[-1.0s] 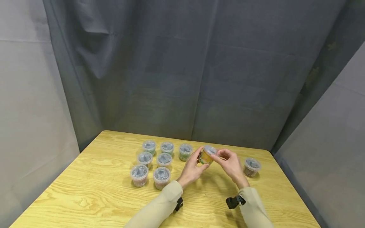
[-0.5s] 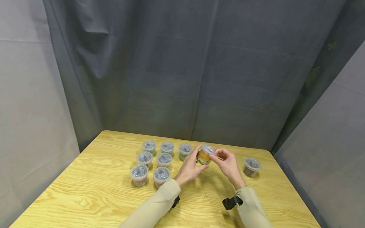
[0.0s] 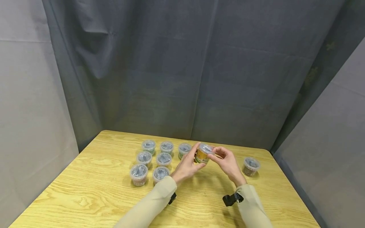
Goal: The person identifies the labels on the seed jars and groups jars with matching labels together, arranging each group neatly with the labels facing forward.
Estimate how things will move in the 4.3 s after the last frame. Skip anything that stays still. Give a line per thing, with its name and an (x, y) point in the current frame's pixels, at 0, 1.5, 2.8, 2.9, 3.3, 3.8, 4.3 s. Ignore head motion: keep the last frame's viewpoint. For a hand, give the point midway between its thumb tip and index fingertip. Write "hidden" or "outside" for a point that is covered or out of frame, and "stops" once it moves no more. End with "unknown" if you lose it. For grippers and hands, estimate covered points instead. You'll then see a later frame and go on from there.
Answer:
clear seed jar with orange label: (204, 153) (189, 159) (185, 165) (185, 164) (184, 165) (185, 168) (185, 168)
left hand: (207, 151) (193, 155) (187, 159) (187, 159) (188, 159) (198, 155) (212, 161)
right hand: (215, 153) (198, 161) (193, 166) (193, 166) (193, 165) (205, 160) (221, 162)

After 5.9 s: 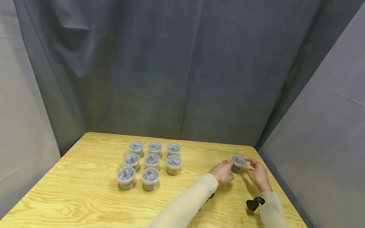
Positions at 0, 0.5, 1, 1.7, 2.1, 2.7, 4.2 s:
clear seed jar with purple label: (238, 164) (235, 164) (230, 163) (219, 159) (214, 159) (209, 159) (204, 156)
left hand: (239, 166) (239, 168) (235, 164) (222, 158) (218, 158) (214, 156) (207, 156)
right hand: (248, 162) (242, 165) (237, 165) (227, 158) (222, 156) (221, 157) (216, 157)

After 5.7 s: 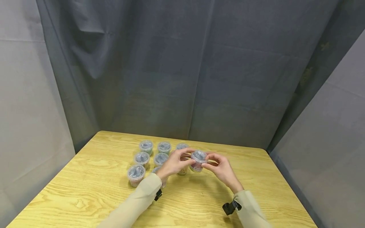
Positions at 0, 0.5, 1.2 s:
clear seed jar with purple label: (198, 161) (188, 169) (183, 178)
left hand: (201, 154) (190, 163) (186, 173)
right hand: (209, 161) (198, 170) (193, 180)

